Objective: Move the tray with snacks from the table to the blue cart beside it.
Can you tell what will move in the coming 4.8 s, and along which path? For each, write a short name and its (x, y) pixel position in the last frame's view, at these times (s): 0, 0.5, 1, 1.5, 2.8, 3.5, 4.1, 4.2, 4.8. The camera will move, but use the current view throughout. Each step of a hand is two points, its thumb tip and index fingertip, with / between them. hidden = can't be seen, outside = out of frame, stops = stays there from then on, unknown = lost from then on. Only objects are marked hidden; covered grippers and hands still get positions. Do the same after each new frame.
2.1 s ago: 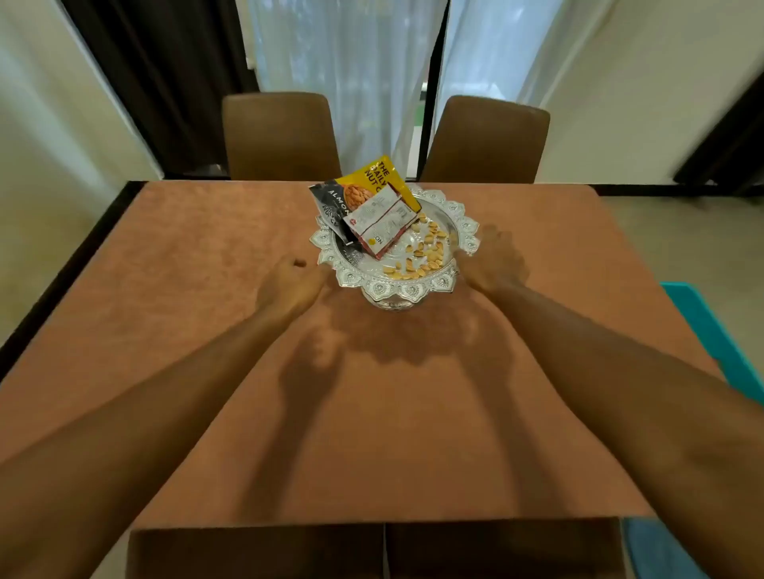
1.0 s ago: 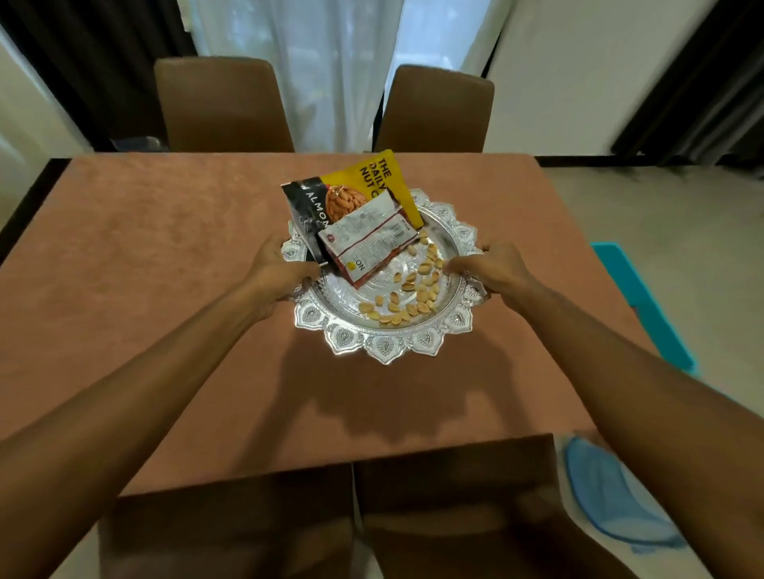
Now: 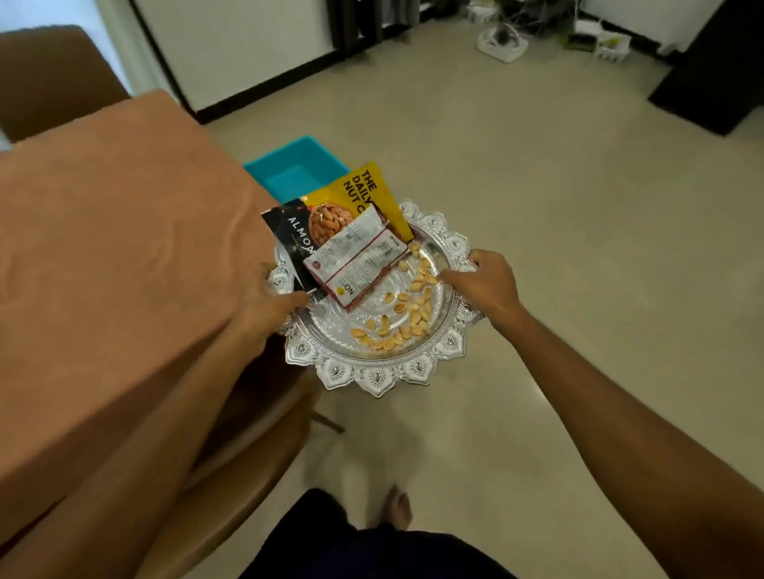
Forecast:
silver tray with snacks: (376, 295) (471, 264) (484, 191) (474, 135) (282, 125) (283, 161) stops
left hand: (308, 301)/(287, 272) (423, 260)/(406, 243) (443, 201)/(426, 190) (451, 158)/(431, 156) (294, 150)/(279, 163) (297, 183)/(286, 199) (309, 186)/(299, 196) (309, 182)/(297, 187) (290, 219)/(273, 243)
right hand: (436, 273)/(461, 281) (521, 254)/(541, 265) (517, 179)/(541, 171) (488, 115)/(504, 103) (270, 101)/(267, 99) (267, 139)/(260, 142) (265, 128)/(258, 127) (261, 123)/(257, 124) (288, 191)/(261, 201)

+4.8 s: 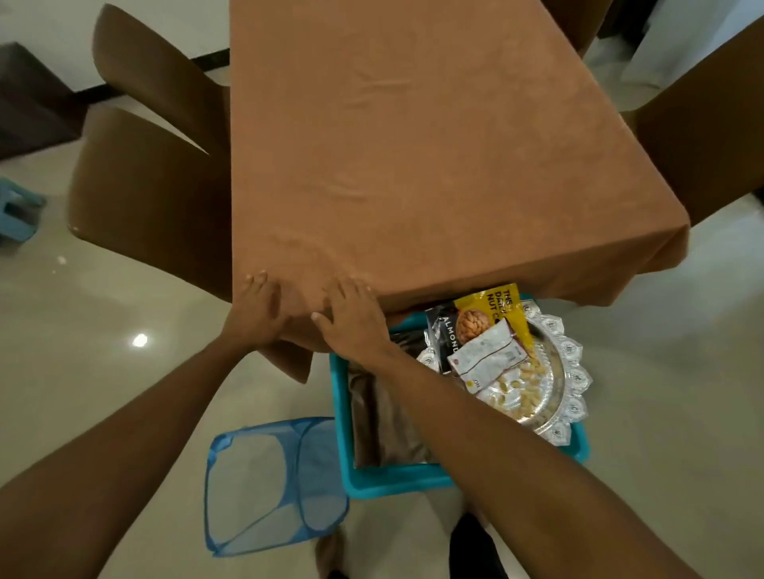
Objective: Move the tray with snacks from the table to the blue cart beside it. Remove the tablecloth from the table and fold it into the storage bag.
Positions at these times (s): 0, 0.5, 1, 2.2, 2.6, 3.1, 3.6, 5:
orange-brown tablecloth: (418, 131) (418, 131) (418, 131) (418, 131) (418, 131) (421, 116) (419, 107) (413, 108)
left hand: (292, 305)/(272, 276) (268, 310)/(268, 278) (263, 313)/(275, 270) (241, 189)/(266, 163) (253, 175)/(278, 157) (260, 152)/(268, 149) (246, 80)/(263, 80) outside
right hand: (316, 313)/(329, 281) (287, 291)/(314, 270) (290, 277)/(316, 261) (270, 209)/(325, 216) (282, 138)/(321, 152) (288, 174)/(321, 195) (277, 85)/(330, 113) (281, 36)/(310, 28)

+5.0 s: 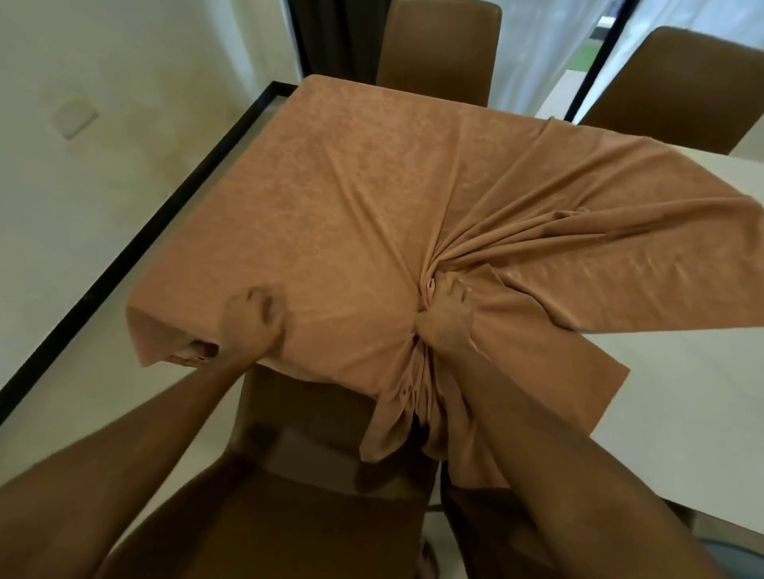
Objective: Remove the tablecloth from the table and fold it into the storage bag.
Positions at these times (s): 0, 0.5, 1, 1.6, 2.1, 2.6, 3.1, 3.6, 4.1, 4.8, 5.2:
orange-brown tablecloth: (430, 257) (432, 266) (432, 264) (433, 266) (420, 261) (417, 264) (426, 259) (415, 261) (424, 263) (452, 269) (447, 276)
left hand: (281, 309)/(268, 294) (247, 285)/(246, 290) (267, 289)/(262, 292) (394, 330)/(403, 322) (265, 284)/(269, 284) (343, 312)/(351, 312) (400, 331)/(407, 328) (311, 291)/(310, 275) (386, 266)/(390, 256) (456, 296)/(461, 314) (335, 275)/(299, 277)
right hand: (420, 312)/(442, 275) (431, 311)/(441, 276) (420, 303)/(442, 275) (398, 305)/(449, 271) (403, 306)/(425, 267) (393, 294)/(425, 269) (396, 311)/(424, 268) (395, 335)/(374, 305) (428, 371)/(464, 329) (478, 241)/(483, 221) (455, 275)/(455, 255)

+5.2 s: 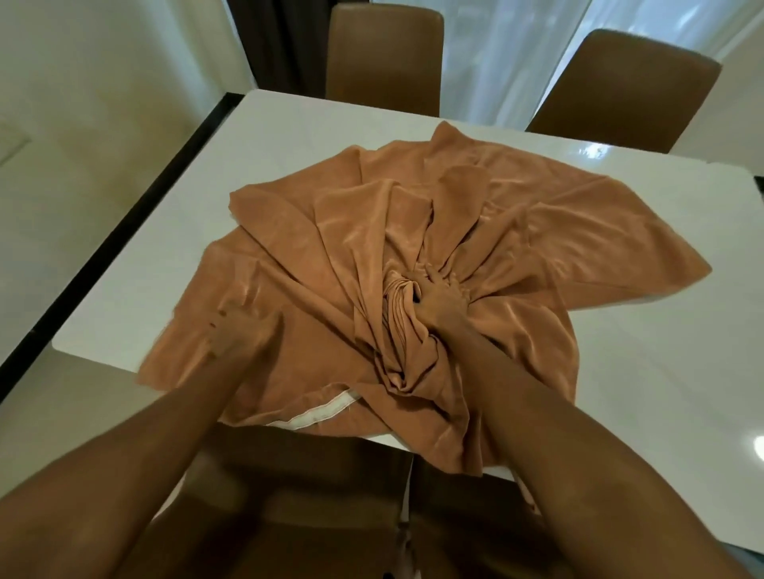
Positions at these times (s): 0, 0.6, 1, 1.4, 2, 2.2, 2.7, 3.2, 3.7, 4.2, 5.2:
orange-brown tablecloth: (412, 286) (460, 291) (481, 305) (475, 303) (451, 313) (456, 326) (445, 348) (441, 356) (427, 351) (400, 335) (445, 382)
left hand: (279, 305)/(243, 308) (407, 274)/(424, 240) (458, 334)/(449, 333) (448, 365)/(448, 343) (438, 338)/(438, 326) (425, 332)/(426, 320) (493, 305)/(493, 223) (453, 350)/(462, 261) (461, 352)/(466, 282) (444, 351)/(444, 260) (419, 414)/(452, 303)
right hand: (405, 295)/(405, 274) (450, 295)/(460, 273) (513, 293)/(508, 289) (600, 229)/(631, 243) (470, 245)/(479, 215) (488, 325)/(500, 315) (469, 406)/(463, 390) (440, 465)/(478, 382) (483, 370)/(470, 362) (444, 334)/(454, 285) (458, 436)/(487, 352)

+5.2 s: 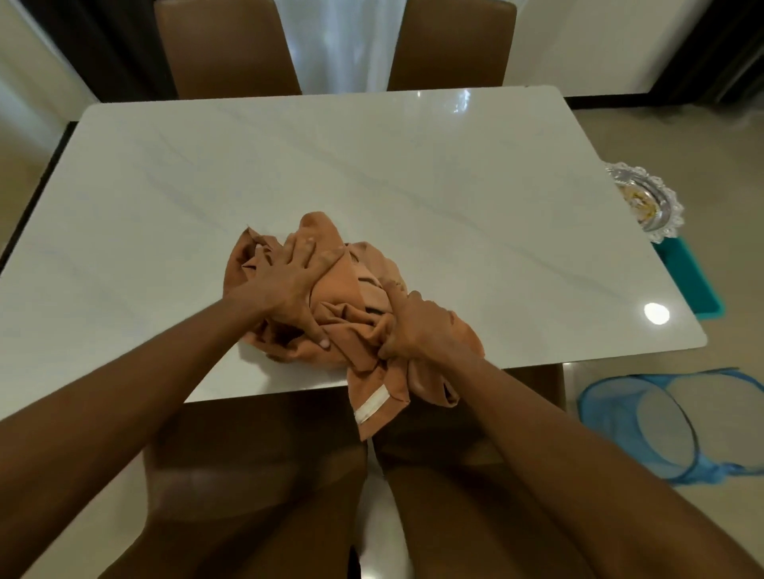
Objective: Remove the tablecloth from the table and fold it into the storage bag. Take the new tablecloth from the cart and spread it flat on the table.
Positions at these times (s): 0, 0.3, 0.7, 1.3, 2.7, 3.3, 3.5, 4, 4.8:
orange-brown tablecloth: (346, 310) (426, 350) (581, 414) outside (656, 426) stops
blue mesh storage bag: (674, 426) (674, 426) (674, 426) (674, 426) (700, 432) (703, 429) (733, 421) (705, 414) (705, 414)
leaf-patterned satin tablecloth: hidden (657, 282) (657, 282) (657, 282) (657, 282) (657, 282) (657, 282) (657, 282) (630, 290)
left hand: (333, 345)/(338, 247) (416, 370)/(423, 282) (622, 431)/(591, 349) outside (648, 431)/(636, 420) (666, 420)/(644, 404) (696, 383)/(677, 373) (658, 299)/(619, 279) (658, 311)/(595, 297)
right hand: (376, 355)/(380, 279) (464, 394)/(466, 303) (654, 438)/(633, 350) outside (755, 425)/(740, 410) (753, 414)/(736, 400) (763, 381)/(750, 376) (698, 299)/(683, 286) (647, 268)/(643, 262)

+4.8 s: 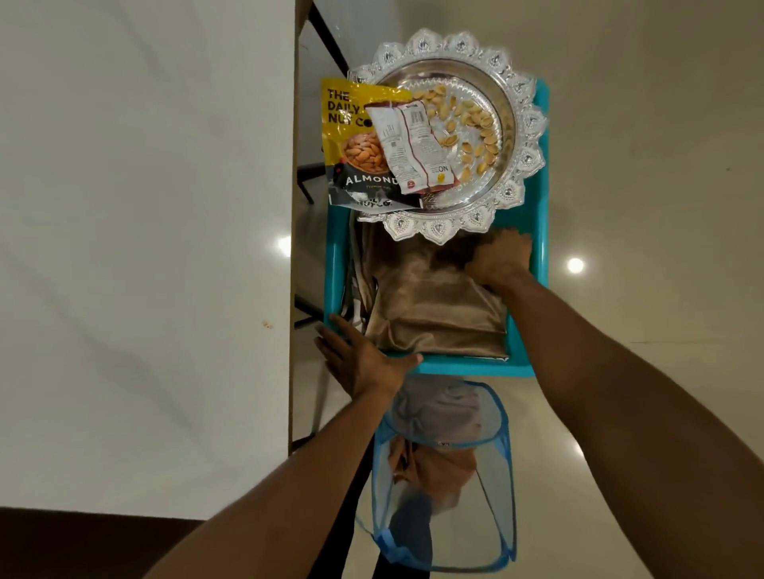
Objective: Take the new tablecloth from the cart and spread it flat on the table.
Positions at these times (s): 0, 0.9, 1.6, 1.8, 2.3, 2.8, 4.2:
leaf-patterned satin tablecloth: (430, 296) (459, 375) (103, 383) (39, 345) outside outside outside
left hand: (422, 352)/(327, 319) (385, 373)/(394, 350) outside outside outside outside outside
right hand: (471, 261)/(480, 245) (499, 398)/(453, 374) outside (8, 400)/(44, 338) outside (62, 392)/(45, 374) (60, 403)/(45, 365)

